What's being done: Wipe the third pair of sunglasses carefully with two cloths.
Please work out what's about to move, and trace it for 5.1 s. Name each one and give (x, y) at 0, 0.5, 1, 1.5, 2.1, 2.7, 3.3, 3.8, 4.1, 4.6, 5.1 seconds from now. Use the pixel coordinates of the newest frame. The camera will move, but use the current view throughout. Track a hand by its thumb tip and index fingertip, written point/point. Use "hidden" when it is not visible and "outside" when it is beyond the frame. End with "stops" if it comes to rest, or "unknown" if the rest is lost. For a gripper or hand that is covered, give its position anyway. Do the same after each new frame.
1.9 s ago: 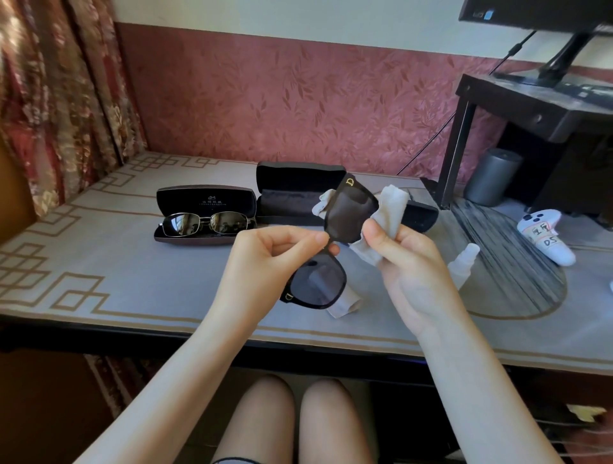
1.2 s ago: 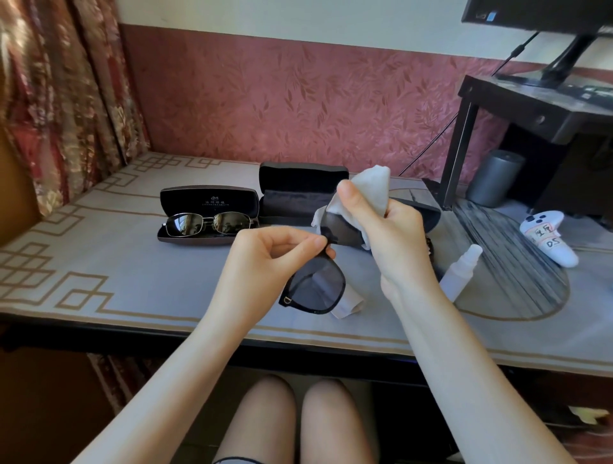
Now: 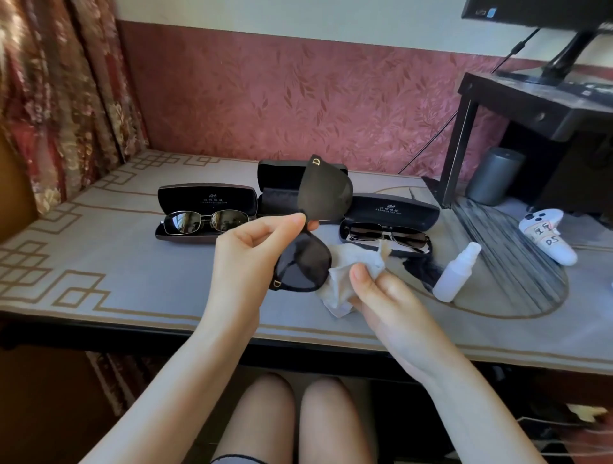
black sunglasses with gold D logos: (308, 224) (323, 230) (319, 220) (316, 236) (323, 225) (315, 242) (315, 241) (318, 240) (314, 238) (307, 232) (315, 234)
grey microfiber cloth: (352, 268) (334, 260) (325, 260) (330, 278) (328, 268) (333, 290) (336, 283) (335, 278) (340, 275) (344, 286) (332, 279)
left hand: (299, 219)/(310, 224) (314, 231)/(326, 237) (319, 250)/(316, 228) (311, 274)/(316, 232) (313, 267)/(321, 239) (305, 251)/(327, 244) (308, 250)/(324, 241) (313, 252)/(330, 248) (308, 249)/(326, 241) (300, 239)/(318, 228) (311, 246)/(330, 235)
right hand: (350, 258)/(317, 263) (300, 276)/(298, 260) (321, 257)/(306, 256) (322, 270)/(311, 266) (316, 255)/(322, 268) (317, 292)/(310, 274) (316, 259)/(308, 257) (324, 259)/(318, 270) (340, 233)/(322, 262) (326, 279)/(319, 279) (315, 262)/(313, 257)

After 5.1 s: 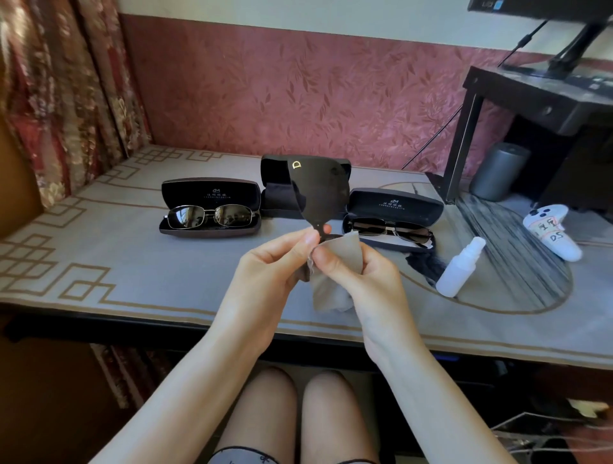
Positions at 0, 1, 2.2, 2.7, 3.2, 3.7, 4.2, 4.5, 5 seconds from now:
black sunglasses with gold D logos: (319, 228) (303, 223) (314, 227) (318, 226) (320, 227) (313, 220) stops
grey microfiber cloth: (336, 272) (353, 268) (337, 264) (339, 264) (348, 263) (357, 274) (345, 280) (338, 280) (361, 280)
left hand: (316, 239)/(334, 229) (296, 227)/(312, 218) (306, 234)/(325, 227) (311, 239)/(327, 232) (315, 232)/(331, 228) (304, 225)/(324, 218) (302, 224)/(323, 215) (305, 227)/(326, 220) (306, 228)/(323, 220)
right hand: (319, 255)/(317, 251) (335, 269)/(322, 249) (306, 259)/(315, 252) (322, 238)/(314, 244) (337, 225)/(318, 239) (345, 243)/(324, 262) (314, 282)/(315, 248) (303, 278)/(316, 253) (341, 256)/(340, 276)

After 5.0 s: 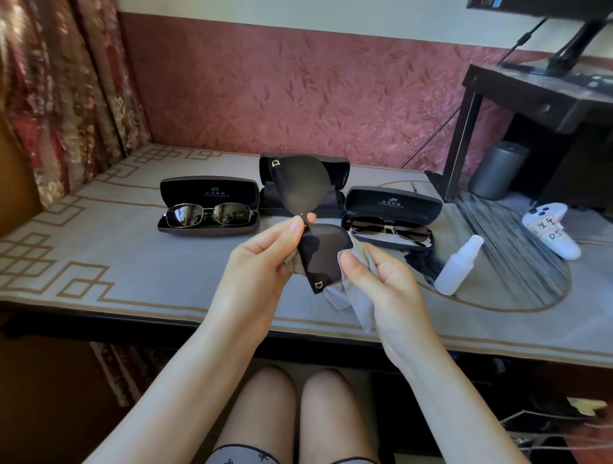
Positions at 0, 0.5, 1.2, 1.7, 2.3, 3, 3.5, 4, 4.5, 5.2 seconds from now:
black sunglasses with gold D logos: (307, 220) (320, 225) (319, 228) (319, 224) (315, 226) (301, 228) (323, 245) (329, 257) (339, 271) (328, 258)
grey microfiber cloth: (358, 277) (341, 266) (336, 271) (337, 262) (362, 278) (363, 258) (352, 236) (342, 241) (355, 225) (344, 248)
left hand: (303, 226)/(320, 218) (315, 235)/(331, 232) (312, 234)/(332, 239) (319, 236)/(338, 261) (305, 229)/(325, 226) (289, 230)/(309, 229) (312, 243)/(325, 249) (321, 258)/(328, 270) (338, 264)/(343, 265) (322, 260)/(331, 264)
right hand: (339, 254)/(337, 273) (324, 237)/(321, 259) (306, 260)/(313, 254) (315, 223)/(319, 255) (344, 244)/(368, 294) (377, 246)/(373, 289) (349, 228)/(317, 227) (328, 233)/(322, 227) (353, 190)/(337, 214) (318, 250)/(359, 262)

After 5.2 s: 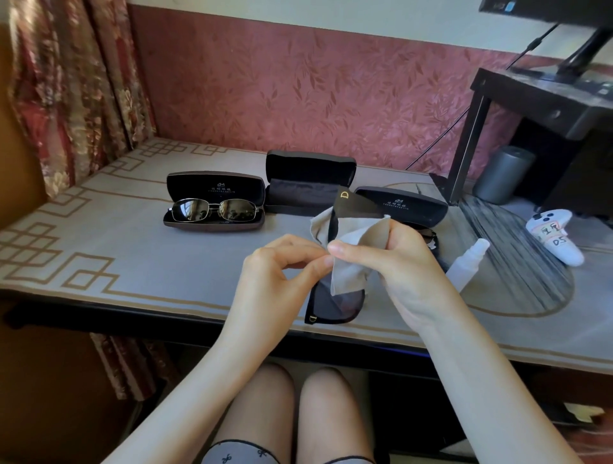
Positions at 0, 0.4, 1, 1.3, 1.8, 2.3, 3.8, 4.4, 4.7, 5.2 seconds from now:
black sunglasses with gold D logos: (336, 256) (344, 269) (340, 269) (341, 265) (337, 254) (330, 249) (285, 213) (285, 214) (290, 216) (294, 216)
grey microfiber cloth: (352, 247) (352, 223) (347, 228) (358, 223) (368, 229) (363, 245) (408, 274) stops
thin white cleaning cloth: (349, 299) (349, 299) (349, 299) (349, 299) (349, 299) (349, 299) (337, 293) (335, 290) (349, 282) (341, 300)
left hand: (329, 258)/(339, 262) (339, 260)/(344, 265) (332, 263)/(337, 270) (335, 257)/(343, 261) (327, 250)/(338, 254) (319, 247)/(327, 251) (273, 209)/(286, 209) (273, 209)/(287, 211) (279, 213)/(292, 213) (285, 213)/(297, 212)
right hand: (326, 249)/(367, 262) (344, 192)/(354, 225) (328, 207)/(350, 234) (354, 193)/(350, 212) (379, 208)/(349, 219) (347, 239)/(343, 247) (333, 283)/(338, 292) (327, 289)/(330, 279) (342, 269)/(346, 279) (342, 296)/(344, 295)

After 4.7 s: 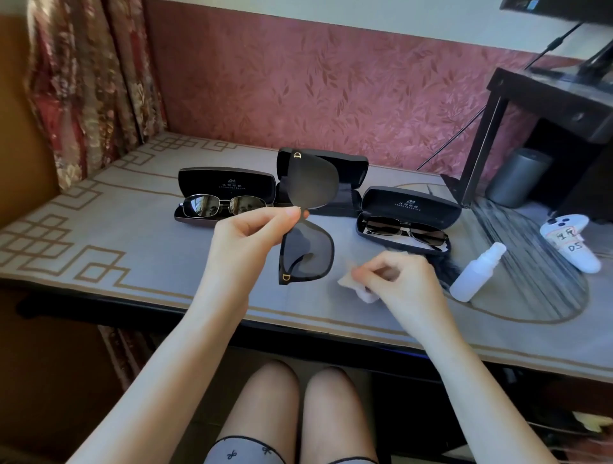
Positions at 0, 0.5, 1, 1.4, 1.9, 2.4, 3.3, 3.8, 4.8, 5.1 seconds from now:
black sunglasses with gold D logos: (304, 214) (308, 214) (317, 213) (321, 215) (324, 217) (328, 219) (342, 228) (332, 227) (336, 225) (334, 230)
thin white cleaning cloth: (362, 283) (352, 301) (358, 250) (343, 234) (347, 254) (339, 255) (347, 267) (349, 266) (346, 255) (351, 269)
left hand: (293, 211)/(306, 212) (299, 211)/(311, 211) (306, 212)/(318, 210) (311, 219)/(326, 214) (316, 221)/(330, 219) (320, 224)/(334, 222) (334, 237)/(344, 229) (331, 246)/(334, 232) (325, 232)/(346, 243) (328, 239)/(343, 238)
right hand: (353, 269)/(357, 280) (353, 296)/(355, 296) (381, 238)/(373, 245) (366, 232)/(355, 235) (365, 221)/(351, 240) (326, 257)/(347, 226) (321, 269)/(335, 260) (334, 251)/(325, 257) (336, 223)/(343, 265) (345, 243)/(333, 261)

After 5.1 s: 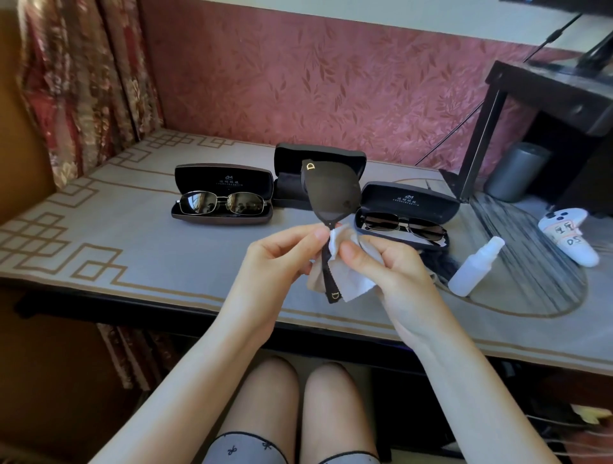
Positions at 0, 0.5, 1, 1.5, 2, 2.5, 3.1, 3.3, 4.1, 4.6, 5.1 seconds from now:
black sunglasses with gold D logos: (331, 226) (336, 221) (327, 222) (337, 217) (334, 220) (329, 213) (332, 216) (332, 216) (331, 222) (321, 218) (325, 220)
thin white cleaning cloth: (349, 264) (342, 251) (354, 249) (347, 252) (352, 251) (365, 258) (342, 255) (340, 256) (339, 270) (337, 267) (342, 254)
left hand: (325, 234)/(340, 234) (323, 235)/(344, 228) (321, 231)/(335, 223) (326, 225)/(345, 222) (327, 226)/(344, 226) (322, 219)/(338, 212) (325, 229)/(340, 222) (325, 230)/(338, 223) (327, 228)/(343, 225) (312, 219)/(334, 218) (322, 229)/(333, 223)
right hand: (342, 239)/(330, 257) (333, 243)/(337, 254) (351, 223)/(332, 245) (329, 227)/(355, 260) (345, 217)/(349, 259) (356, 252)/(342, 251) (339, 244)/(326, 240) (327, 240)/(321, 241) (322, 257)/(320, 245) (320, 260)/(317, 247) (333, 233)/(320, 232)

